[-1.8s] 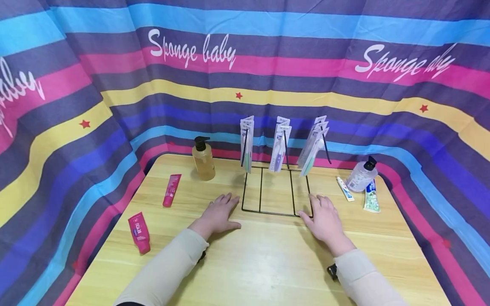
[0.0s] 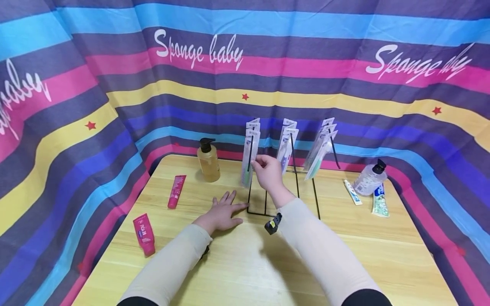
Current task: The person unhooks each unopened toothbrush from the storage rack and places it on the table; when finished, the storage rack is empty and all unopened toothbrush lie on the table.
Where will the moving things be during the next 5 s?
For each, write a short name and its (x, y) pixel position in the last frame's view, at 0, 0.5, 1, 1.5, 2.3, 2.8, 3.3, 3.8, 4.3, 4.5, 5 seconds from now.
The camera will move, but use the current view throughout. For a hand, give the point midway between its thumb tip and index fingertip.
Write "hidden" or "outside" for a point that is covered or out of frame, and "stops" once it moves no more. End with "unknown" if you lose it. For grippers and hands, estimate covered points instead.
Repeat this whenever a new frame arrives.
packaged green toothbrush: (249, 160) (267, 180) (259, 246) (254, 266) (250, 267) stops
packaged green toothbrush: (253, 136) (253, 136) (253, 136) (253, 136) (253, 136) (253, 136) (253, 136) (250, 146) (251, 148) (256, 151) (268, 200)
right hand: (250, 161) (269, 185) (262, 239) (255, 257) (255, 256) (251, 255) (261, 192) (256, 145) (253, 147) (257, 152) (272, 199)

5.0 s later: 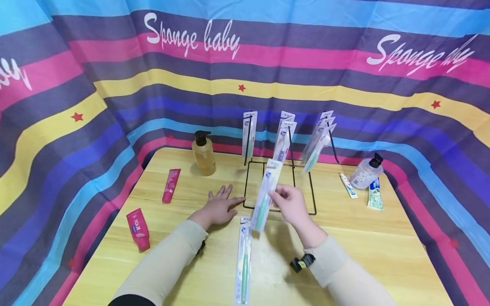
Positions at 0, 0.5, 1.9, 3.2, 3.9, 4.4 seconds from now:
packaged green toothbrush: (266, 196) (265, 256) (264, 261) stops
packaged green toothbrush: (249, 134) (249, 134) (249, 134) (245, 141) (254, 183) (283, 248)
right hand: (269, 194) (268, 244) (270, 212) (248, 146) (257, 186) (286, 241)

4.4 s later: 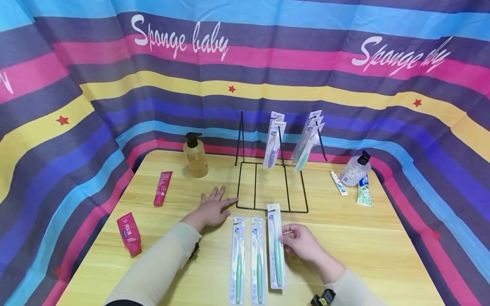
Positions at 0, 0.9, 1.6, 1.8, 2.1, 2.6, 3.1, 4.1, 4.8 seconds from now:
packaged green toothbrush: (276, 247) (276, 260) stops
packaged purple toothbrush: (274, 145) (274, 145) (275, 146) (274, 147) (276, 150) (285, 181) (300, 247) (296, 261) (295, 260)
right hand: (279, 240) (288, 226) (280, 144) (278, 147) (279, 151) (290, 184) (302, 237) (299, 250) (286, 174)

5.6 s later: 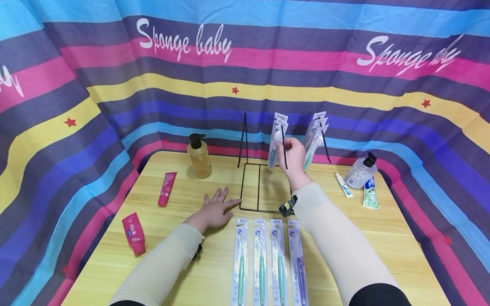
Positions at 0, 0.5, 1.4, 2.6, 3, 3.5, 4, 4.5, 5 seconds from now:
packaged blue toothbrush: (277, 146) (283, 169) (319, 266) stops
packaged purple toothbrush: hidden (277, 137) (277, 137) (277, 137) (276, 135) (279, 149) (311, 219) (340, 265) (341, 265)
right hand: (280, 144) (289, 170) (320, 250) (287, 166) (278, 139) (284, 153) (319, 211) (343, 253) (346, 243)

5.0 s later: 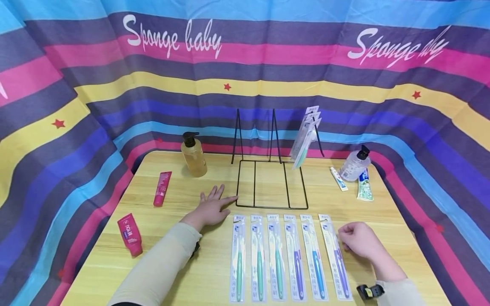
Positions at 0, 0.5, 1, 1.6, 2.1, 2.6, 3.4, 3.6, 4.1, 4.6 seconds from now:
packaged green toothbrush: (307, 143) (307, 143) (309, 145) (360, 208) (361, 257) stops
packaged green toothbrush: hidden hidden hidden (306, 137) (306, 137) (306, 137) (306, 137) (306, 138) (347, 148) (387, 249)
right hand: (341, 235) (315, 152) (311, 152) (367, 203) (363, 248) (368, 230) (315, 131) (314, 133) (356, 145) (391, 226)

